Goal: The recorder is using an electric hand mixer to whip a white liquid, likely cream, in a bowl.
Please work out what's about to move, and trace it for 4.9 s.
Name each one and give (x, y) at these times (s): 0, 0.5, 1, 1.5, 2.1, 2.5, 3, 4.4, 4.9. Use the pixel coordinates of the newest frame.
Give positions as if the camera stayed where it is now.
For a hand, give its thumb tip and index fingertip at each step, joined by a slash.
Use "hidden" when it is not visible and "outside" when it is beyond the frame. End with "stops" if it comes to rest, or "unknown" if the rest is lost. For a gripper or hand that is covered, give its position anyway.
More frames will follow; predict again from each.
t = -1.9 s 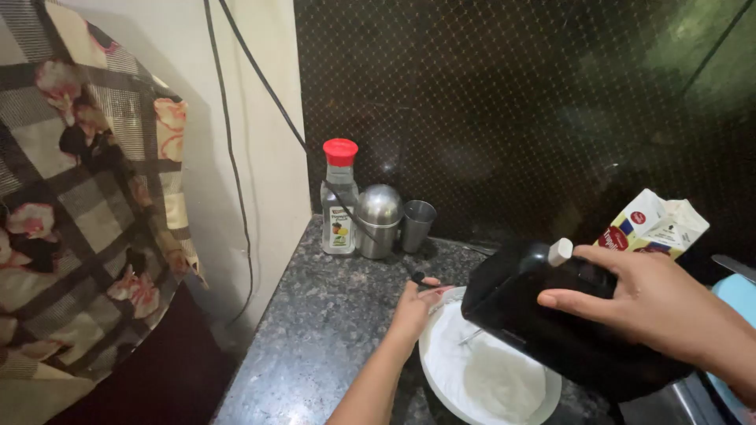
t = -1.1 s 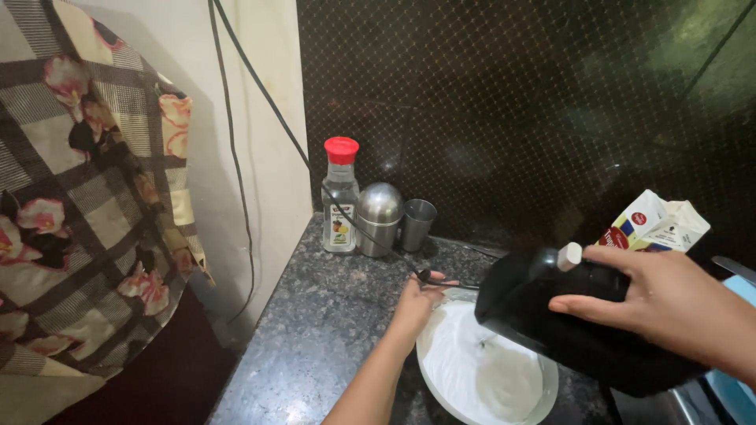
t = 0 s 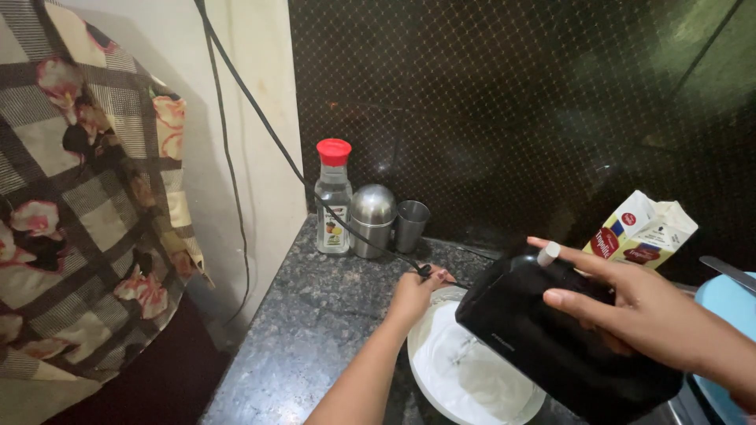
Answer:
black electric hand mixer: (567, 334) (562, 325) (578, 337) (555, 326) (578, 330) (582, 339) (584, 346) (559, 334) (567, 325)
left hand: (442, 273)/(449, 281) (444, 283)/(451, 285) (456, 264)/(462, 264) (436, 280)/(442, 289) (431, 287)/(438, 287) (429, 287)/(436, 287) (432, 285)/(438, 285) (430, 286)/(437, 285) (435, 289)/(444, 287)
right hand: (547, 301)/(544, 248) (541, 285)/(538, 237) (555, 300)/(560, 255) (537, 289)/(533, 239) (554, 285)/(568, 246) (556, 293)/(560, 244) (556, 303)/(564, 254) (545, 293)/(551, 244) (541, 283)/(551, 231)

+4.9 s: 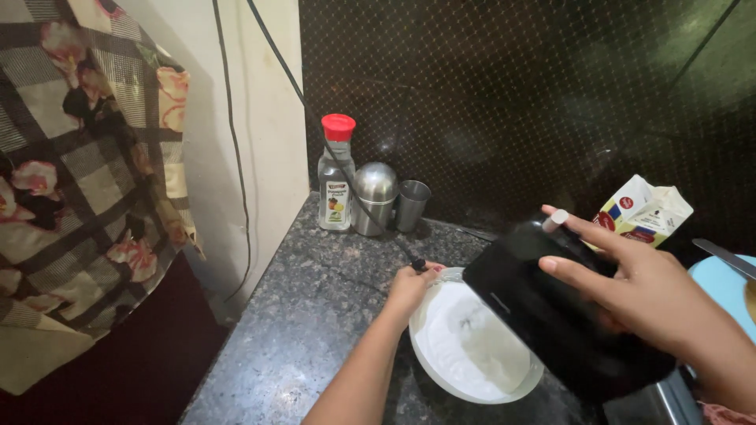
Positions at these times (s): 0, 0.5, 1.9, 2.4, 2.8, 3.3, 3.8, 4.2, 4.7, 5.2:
black electric hand mixer: (567, 309) (600, 325) (562, 304) (587, 313) (581, 324) (559, 298) (584, 325) (569, 318) (577, 333) (603, 344)
right hand: (544, 268)/(556, 217) (573, 287)/(576, 236) (544, 278)/(545, 222) (562, 279)/(565, 227) (563, 295)/(552, 238) (542, 274)/(549, 223) (558, 299)/(553, 244) (556, 281)/(544, 225) (561, 294)/(565, 247) (602, 312)/(602, 275)

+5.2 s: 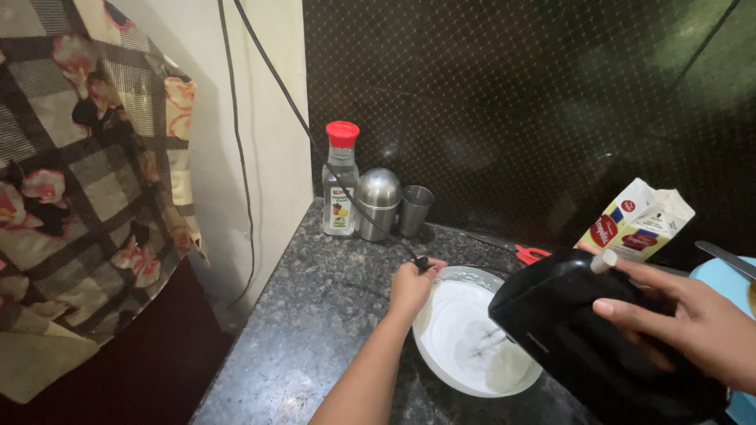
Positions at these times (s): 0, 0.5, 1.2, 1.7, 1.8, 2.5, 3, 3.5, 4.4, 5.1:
black electric hand mixer: (605, 342) (575, 330) (601, 335) (594, 316) (588, 310) (565, 301) (576, 318) (612, 326) (599, 323) (580, 295)
right hand: (603, 310)/(603, 273) (565, 290)/(569, 241) (596, 296)/(596, 269) (569, 273)/(571, 229) (562, 269)/(570, 228) (542, 260)/(557, 222) (555, 277)/(558, 235) (590, 286)/(587, 232) (572, 284)/(556, 232) (568, 260)/(567, 208)

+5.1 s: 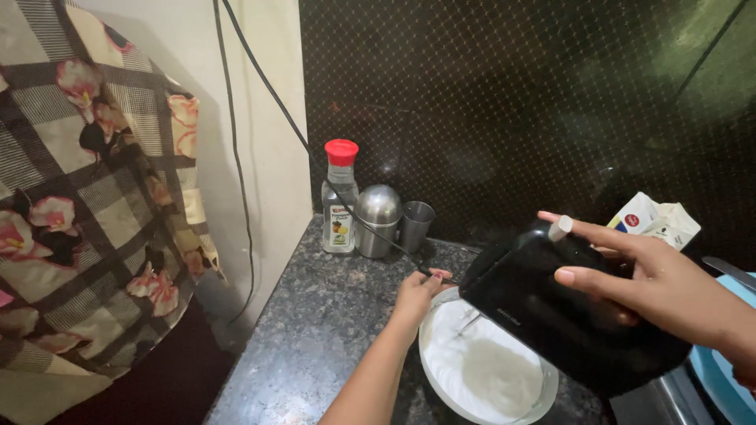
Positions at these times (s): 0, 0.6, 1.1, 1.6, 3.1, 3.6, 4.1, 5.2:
black electric hand mixer: (573, 309) (596, 339) (569, 332) (584, 335) (591, 342) (613, 348) (630, 339) (643, 365)
left hand: (438, 276)/(447, 275) (444, 284)/(448, 283) (463, 269)/(466, 266) (467, 261)/(468, 259) (444, 287)/(448, 284) (448, 288)/(452, 286) (455, 293)/(457, 292) (463, 298)/(458, 294)
right hand: (559, 275)/(557, 224) (571, 298)/(566, 251) (540, 288)/(540, 240) (550, 292)/(552, 242) (566, 290)/(579, 248) (579, 309)/(572, 256) (596, 304)/(575, 250) (609, 323)/(604, 265)

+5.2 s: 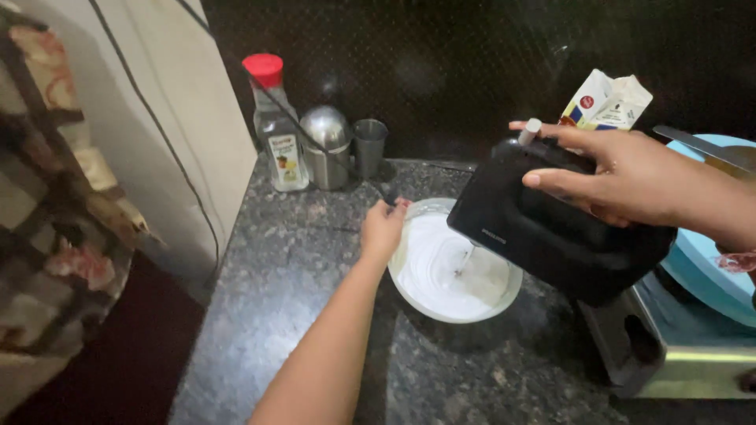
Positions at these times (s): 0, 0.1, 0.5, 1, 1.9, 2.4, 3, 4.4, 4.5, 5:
black electric hand mixer: (560, 218) (562, 216) (562, 212) (560, 212) (546, 212) (538, 205) (541, 208) (540, 204) stops
left hand: (404, 204)/(400, 203) (403, 202)/(402, 203) (404, 204)/(404, 203) (403, 201)/(400, 202) (401, 202)/(397, 204) (394, 208)/(399, 203) (391, 219)/(395, 211) (392, 227)/(387, 210) stops
right hand: (527, 184)/(522, 129) (531, 184)/(533, 134) (536, 180)/(549, 129) (536, 182)/(546, 134) (517, 180)/(531, 133) (506, 173)/(518, 123) (508, 173)/(509, 123) (513, 164)/(539, 127) (513, 162)/(540, 128) (519, 163)/(543, 127)

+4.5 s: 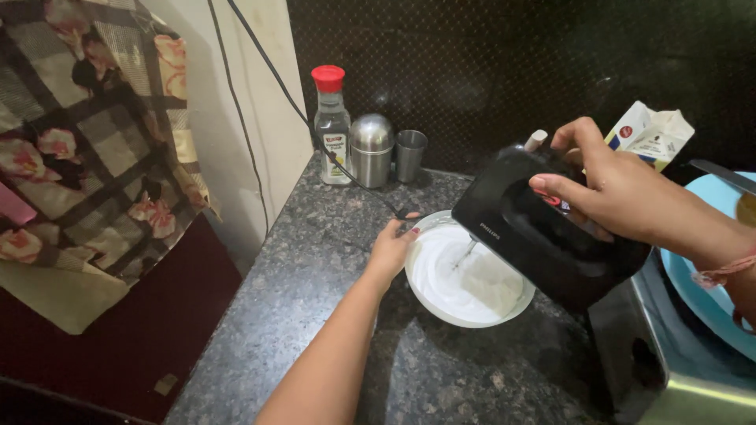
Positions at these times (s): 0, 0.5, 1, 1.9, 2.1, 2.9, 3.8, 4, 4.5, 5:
black electric hand mixer: (549, 226) (549, 227) (557, 230) (559, 231) (558, 233) (555, 237) (558, 238) (560, 238) (564, 239) (560, 232)
right hand: (530, 181)/(564, 154) (538, 184)/(568, 154) (549, 185)/(577, 152) (546, 187)/(569, 152) (543, 192)/(564, 158) (542, 198)/(563, 158) (538, 201)/(557, 173) (541, 203)/(566, 159) (543, 204)/(567, 159) (539, 197)/(558, 150)

